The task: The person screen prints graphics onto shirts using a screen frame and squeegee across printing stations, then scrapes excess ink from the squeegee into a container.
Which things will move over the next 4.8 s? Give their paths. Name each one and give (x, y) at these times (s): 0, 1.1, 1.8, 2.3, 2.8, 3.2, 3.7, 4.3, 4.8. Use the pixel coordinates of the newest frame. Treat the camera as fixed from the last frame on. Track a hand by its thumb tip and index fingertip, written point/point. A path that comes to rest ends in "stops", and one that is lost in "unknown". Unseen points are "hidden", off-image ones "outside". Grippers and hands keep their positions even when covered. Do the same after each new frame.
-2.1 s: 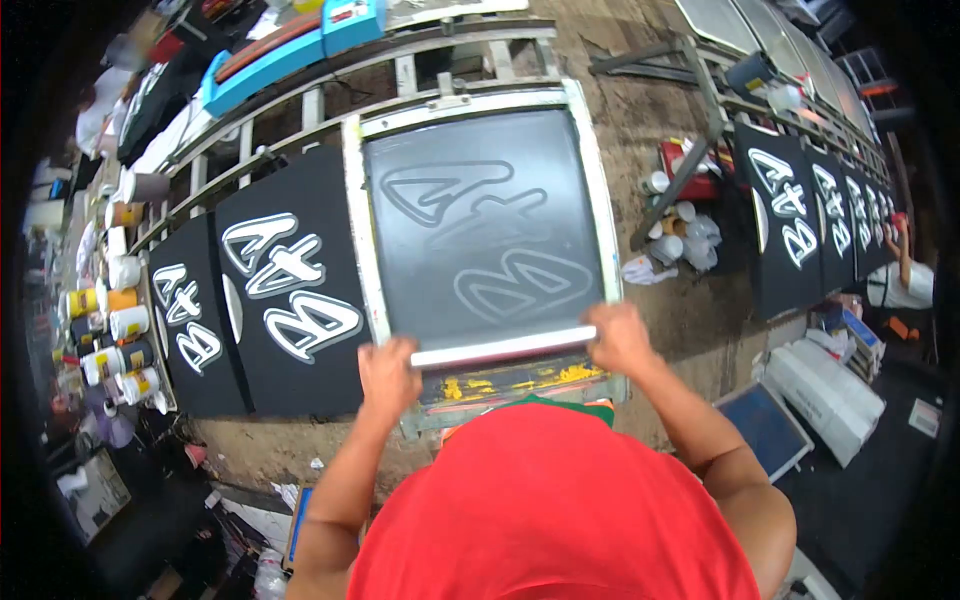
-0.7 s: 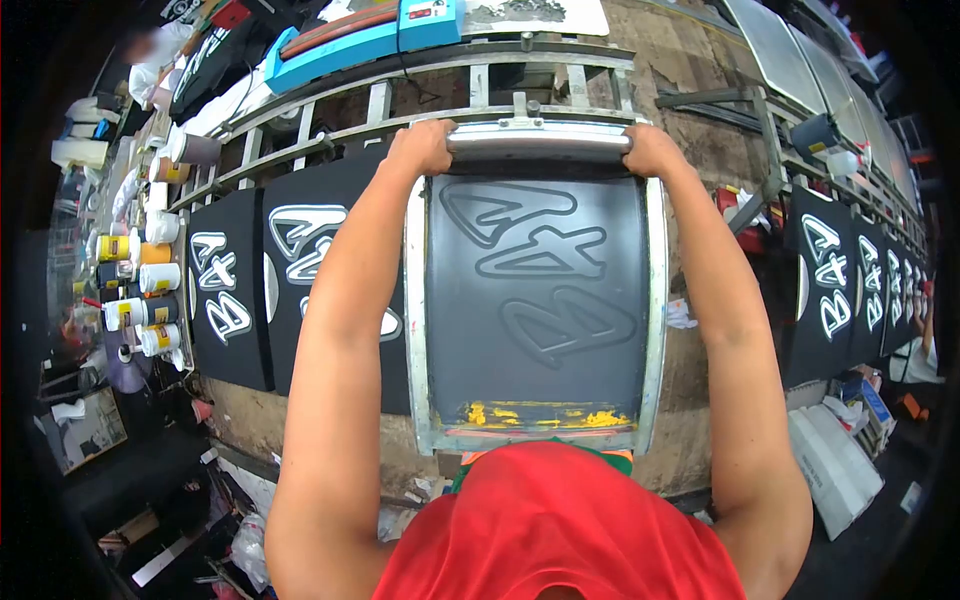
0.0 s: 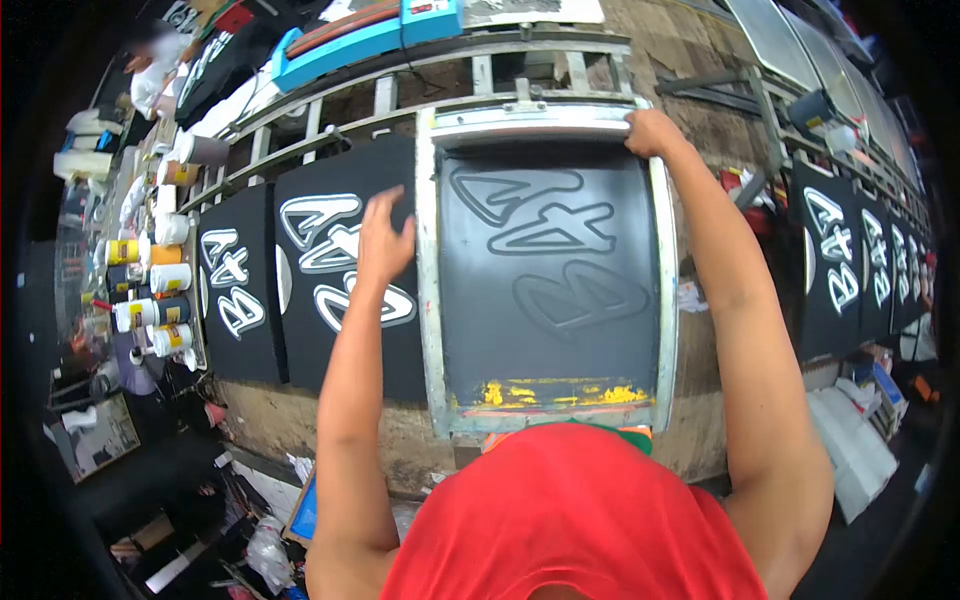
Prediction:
white screen printing frame: (546, 267) (546, 267) (660, 309) (806, 377) (841, 301) (842, 277) (833, 275) (820, 261) (820, 261)
metal-handled squeegee: (534, 130) (563, 404) (606, 332) (803, 378) (845, 319) (856, 288) (852, 280) (841, 275) (855, 257)
left hand: (411, 217)/(400, 184) (463, 416)/(473, 395) (553, 409)/(546, 396) (766, 418)/(754, 406) (824, 360)/(811, 353) (842, 333)/(829, 329) (842, 318)/(825, 311) (828, 314)/(812, 309) (842, 254)/(843, 244)
right hand: (635, 133)/(630, 125) (652, 408)/(670, 387) (735, 418)/(709, 422) (815, 467)/(794, 468) (875, 366)/(858, 373) (880, 331)/(867, 336) (871, 329)/(861, 332) (862, 309)/(858, 309) (871, 257)/(865, 247)

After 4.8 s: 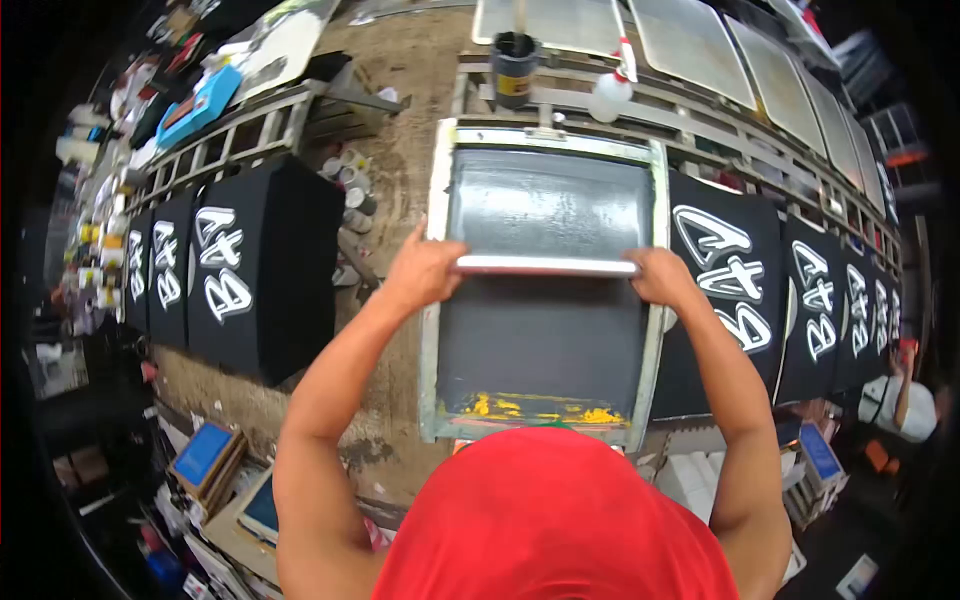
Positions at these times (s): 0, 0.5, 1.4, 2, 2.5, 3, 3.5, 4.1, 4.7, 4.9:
metal-handled squeegee: (545, 267) (551, 280) (542, 392) (556, 252) (556, 252) (545, 353) (560, 213) (555, 158) stops
left hand: (456, 260)/(462, 245) (453, 288)/(469, 255) (447, 399)/(463, 364) (459, 253)/(472, 227) (455, 254)/(472, 224) (448, 354)/(461, 319) (448, 203)/(461, 177) (459, 152)/(468, 128) (467, 149)/(477, 132) (463, 153)/(473, 139)
right hand: (639, 272)/(626, 255) (640, 299)/(630, 267) (623, 403)/(616, 373) (645, 265)/(633, 246) (643, 268)/(632, 244) (635, 367)/(624, 337) (664, 232)/(657, 213) (641, 176)/(637, 157) (642, 172)/(639, 160) (641, 177)/(641, 166)

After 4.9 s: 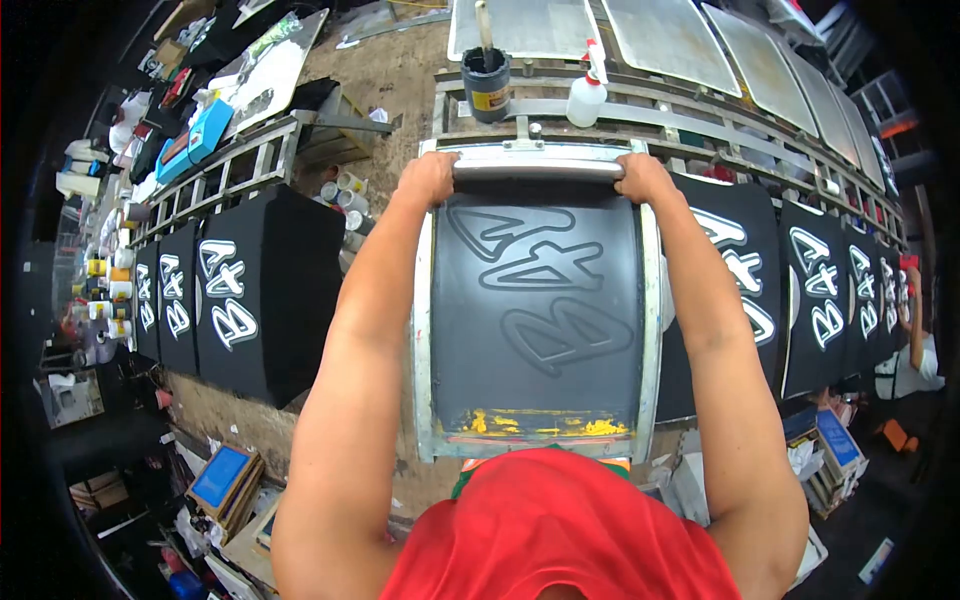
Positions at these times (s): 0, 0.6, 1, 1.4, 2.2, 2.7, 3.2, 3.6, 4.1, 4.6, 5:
white screen printing frame: (538, 297) (538, 297) (538, 297) (538, 297) (538, 297) (552, 305) (714, 308) (721, 308) (710, 299) (701, 295) (701, 295)
metal-handled squeegee: (537, 168) (532, 162) (527, 159) (539, 168) (546, 431) (492, 330) (713, 332) (734, 313) (717, 312) (753, 326) (732, 201)
left hand: (442, 174)/(452, 158) (445, 171)/(445, 144) (398, 160)/(412, 145) (450, 168)/(459, 151) (443, 442)/(453, 421) (459, 403)/(447, 389) (678, 398)/(657, 391) (703, 376)/(679, 368) (693, 366)/(666, 365) (707, 355)/(698, 346) (677, 202)/(681, 187)
right hand: (622, 180)/(621, 168) (626, 173)/(617, 153) (617, 167)/(619, 149) (623, 176)/(620, 166) (642, 434)/(661, 415) (673, 403)/(654, 415) (797, 388)/(776, 397) (806, 376)/(792, 384) (788, 368)/(777, 376) (797, 312)/(802, 271) (775, 213)/(764, 193)

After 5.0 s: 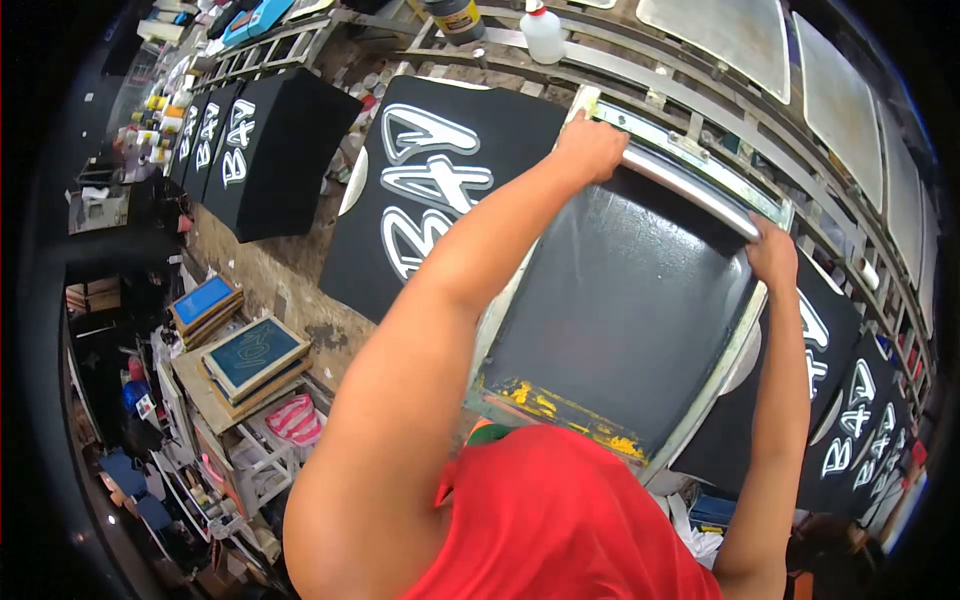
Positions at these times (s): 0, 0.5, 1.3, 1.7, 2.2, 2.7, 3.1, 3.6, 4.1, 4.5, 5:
white screen printing frame: (627, 292) (627, 292) (627, 292) (627, 292) (627, 292) (627, 292) (627, 292) (627, 292) (627, 292) (632, 294) (683, 280)
metal-handled squeegee: (690, 192) (579, 418) (579, 423) (688, 193) (577, 432) (699, 195) (703, 176) (705, 175) (587, 408) (606, 370) (663, 325)
left hand: (599, 160)/(615, 147) (507, 385)/(527, 360) (496, 391)/(524, 368) (598, 157)/(617, 137) (500, 400)/(523, 375) (607, 150)/(623, 135) (615, 132)/(634, 102) (610, 132)/(625, 122) (494, 373)/(516, 359) (511, 395)/(499, 369) (571, 392)/(558, 372)
right hand: (757, 241)/(754, 210) (640, 457)/(650, 424) (640, 467)/(644, 434) (754, 243)/(754, 216) (638, 467)/(650, 441) (762, 244)/(770, 228) (766, 232)/(772, 209) (773, 234)/(771, 221) (652, 455)/(658, 436) (692, 450)/(685, 445) (741, 465)/(715, 457)

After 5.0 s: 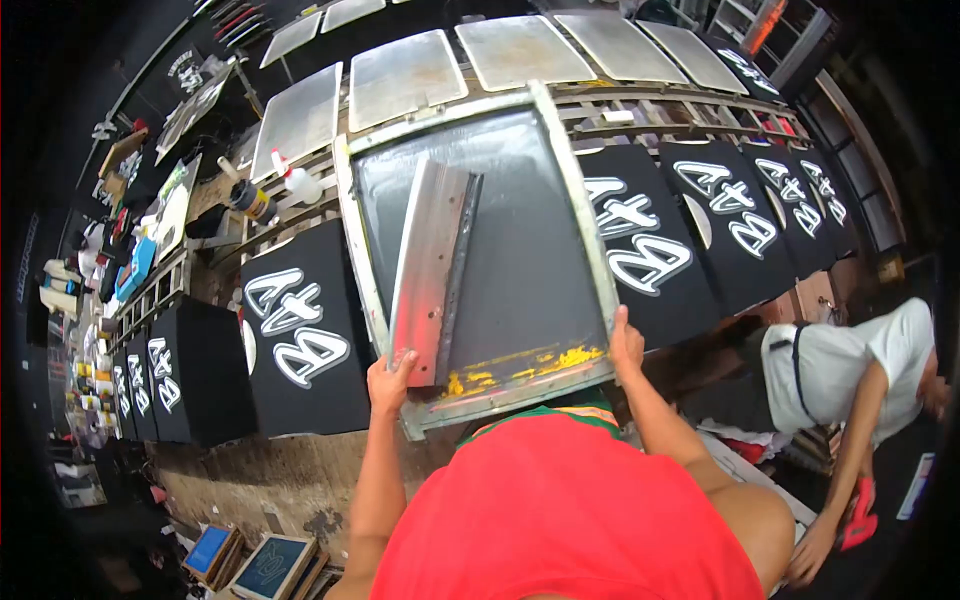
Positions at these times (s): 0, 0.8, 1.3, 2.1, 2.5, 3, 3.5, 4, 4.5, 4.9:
white screen printing frame: (477, 255) (668, 186) (686, 145) (726, 143) (810, 183) (769, 198) (646, 263) (648, 249) (640, 251) (640, 251)
metal-handled squeegee: (435, 270) (679, 186) (684, 92) (749, 136) (830, 228) (810, 223) (662, 267) (649, 231) (635, 239) (657, 181)
left hand: (414, 353)/(406, 354) (666, 250)/(647, 253) (653, 158)/(638, 156) (719, 206)/(708, 210) (809, 273)/(787, 273) (797, 280)/(775, 283) (667, 342)/(642, 347) (646, 300)/(623, 308) (633, 299)/(612, 307) (604, 188)/(602, 171)
right hand: (622, 303)/(612, 328) (773, 248)/(763, 272) (815, 182)/(801, 204) (856, 218)/(842, 222) (878, 263)/(867, 270) (859, 243)/(848, 252) (780, 285)/(765, 310) (774, 277)/(763, 297) (757, 276)/(757, 285) (708, 182)/(694, 171)

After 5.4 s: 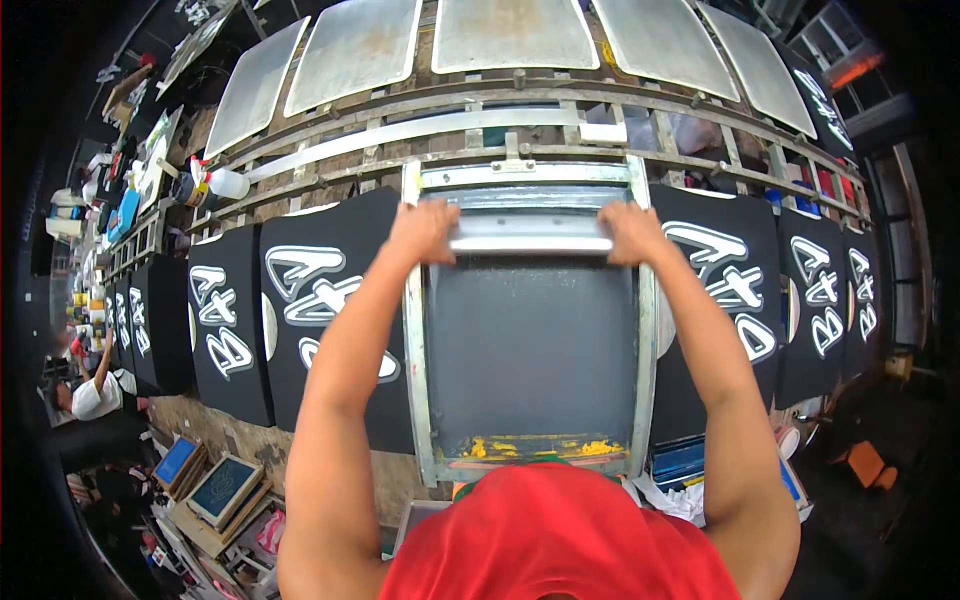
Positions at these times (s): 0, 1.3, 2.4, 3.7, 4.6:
metal-handled squeegee: (530, 235) (529, 217) (535, 290) (533, 454) (527, 193)
left hand: (446, 252)/(452, 215) (432, 224)/(445, 204) (434, 301)/(447, 273) (443, 461)/(455, 440) (427, 207)/(432, 159)
right hand: (617, 247)/(607, 218) (620, 223)/(610, 199) (630, 294)/(617, 271) (619, 455)/(611, 435) (624, 202)/(618, 176)

